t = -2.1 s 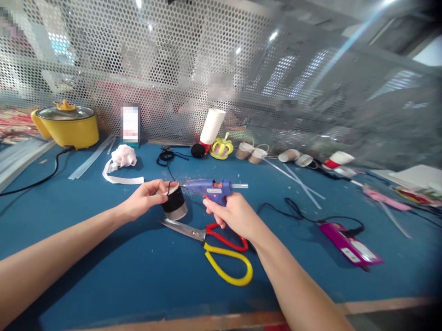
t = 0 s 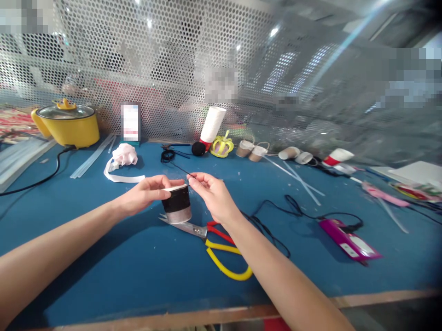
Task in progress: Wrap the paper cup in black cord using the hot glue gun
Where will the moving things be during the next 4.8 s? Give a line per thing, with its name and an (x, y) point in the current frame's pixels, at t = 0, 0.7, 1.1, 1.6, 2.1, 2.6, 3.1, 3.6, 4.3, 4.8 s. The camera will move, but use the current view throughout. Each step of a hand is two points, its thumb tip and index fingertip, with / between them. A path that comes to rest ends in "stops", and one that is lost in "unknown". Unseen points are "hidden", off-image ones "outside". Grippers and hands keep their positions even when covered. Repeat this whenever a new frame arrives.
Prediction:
black cord: (168, 156) (170, 158) (171, 158) (171, 159) (169, 159) (168, 159) (168, 159) (183, 139) (171, 155) (175, 157)
right hand: (189, 179)/(188, 180) (192, 183)/(191, 186) (192, 184)/(192, 188) (191, 184)/(197, 189) (182, 189)/(186, 194) (181, 189)/(185, 193) (186, 177)/(191, 180) (179, 115)/(177, 109) (173, 139)/(171, 139) (213, 189)/(213, 191)

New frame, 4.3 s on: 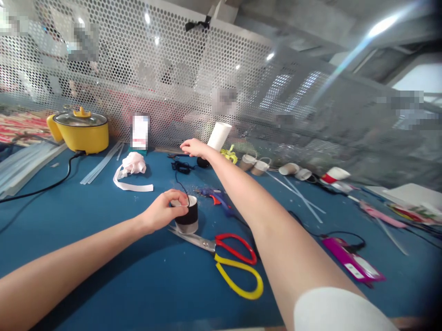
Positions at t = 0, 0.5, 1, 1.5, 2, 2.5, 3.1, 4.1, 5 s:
blue hot glue gun: (217, 196) (217, 196) (227, 189) (238, 221) (229, 225) (232, 221) (232, 223) (238, 221) (240, 219)
right hand: (183, 151)/(180, 151) (220, 202)/(220, 205) (226, 200)/(226, 192) (219, 225)/(218, 232) (214, 228)/(215, 232) (216, 225)/(216, 232) (215, 228)/(217, 237) (218, 224)/(222, 238) (220, 223)/(226, 235)

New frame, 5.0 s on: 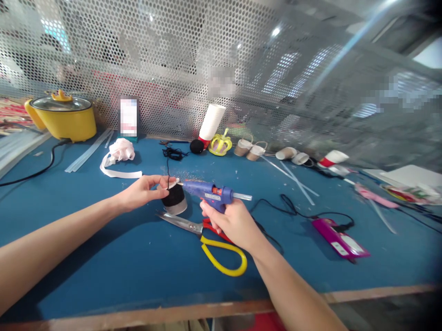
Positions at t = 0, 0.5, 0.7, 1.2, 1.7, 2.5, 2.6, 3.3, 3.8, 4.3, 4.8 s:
blue hot glue gun: (211, 194) (210, 197) (208, 198) (213, 191) (213, 189) (215, 189) (215, 188) (222, 170) (219, 173) (215, 178) (215, 178)
left hand: (171, 191)/(163, 193) (171, 190)/(165, 192) (172, 191)/(164, 192) (171, 192)/(164, 193) (172, 193)/(164, 193) (173, 194)/(165, 195) (172, 194)/(164, 194) (172, 194)/(164, 194) (172, 199)/(166, 199) (172, 201)/(167, 200) (171, 192)/(163, 193)
right hand: (202, 203)/(208, 215) (201, 206)/(206, 218) (198, 208)/(201, 215) (203, 202)/(208, 214) (204, 199)/(208, 208) (205, 200)/(211, 213) (205, 200)/(211, 212) (215, 176)/(218, 183) (190, 164)/(196, 178) (174, 168)/(173, 175) (194, 174)/(194, 183)

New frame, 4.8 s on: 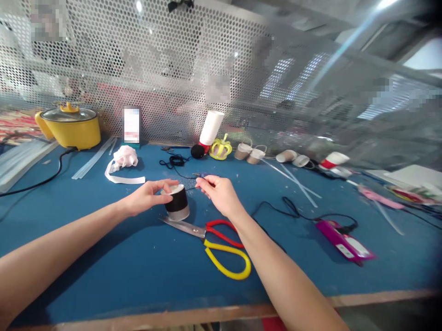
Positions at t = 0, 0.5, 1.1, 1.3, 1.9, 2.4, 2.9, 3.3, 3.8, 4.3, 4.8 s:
paper cup wrapped in black cord: (177, 202) (181, 208) (183, 211) (183, 211) (182, 204) (182, 204) (181, 204) (182, 205) (181, 206) (182, 205) (185, 209)
left hand: (174, 197)/(167, 198) (175, 203)/(174, 202) (175, 206)/(173, 206) (175, 204)/(173, 205) (182, 206)/(178, 200) (179, 202)/(174, 202) (178, 203)/(173, 202) (178, 203)/(174, 202) (179, 204)/(176, 200) (176, 200)/(175, 201) (180, 205)/(177, 207)
right hand: (196, 179)/(196, 188) (195, 180)/(195, 191) (187, 184)/(191, 193) (188, 184)/(187, 195) (190, 183)/(190, 191) (187, 185)/(188, 190) (188, 186)/(188, 190) (189, 185)/(187, 186) (186, 187)/(185, 189) (186, 187)/(187, 192) (168, 143)/(169, 140)

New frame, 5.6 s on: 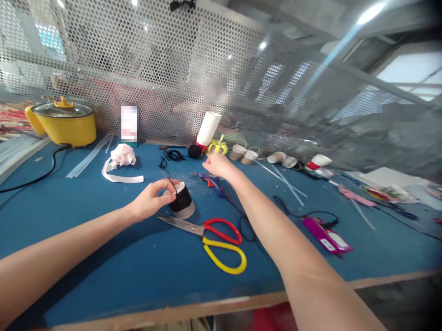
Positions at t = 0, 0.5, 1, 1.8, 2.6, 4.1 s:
blue hot glue gun: (213, 182) (214, 171) (219, 193) (212, 199) (213, 194) (213, 195)
right hand: (200, 165)/(207, 167) (215, 181)/(217, 174) (210, 202)/(213, 211) (207, 206)/(207, 208) stops

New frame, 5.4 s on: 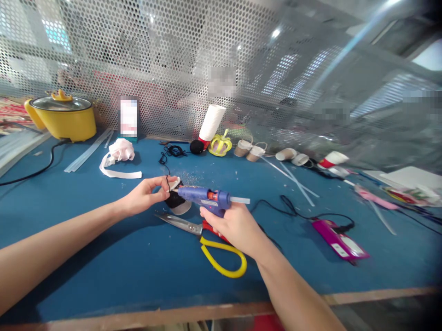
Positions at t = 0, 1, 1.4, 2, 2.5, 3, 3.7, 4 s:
blue hot glue gun: (209, 199) (213, 192) (213, 191) (213, 192) (210, 199) (214, 189) stops
right hand: (204, 208)/(206, 216) (206, 201)/(208, 209) (206, 201)/(208, 209) (206, 202)/(209, 210) (203, 210)/(209, 219) (207, 199)/(209, 208) stops

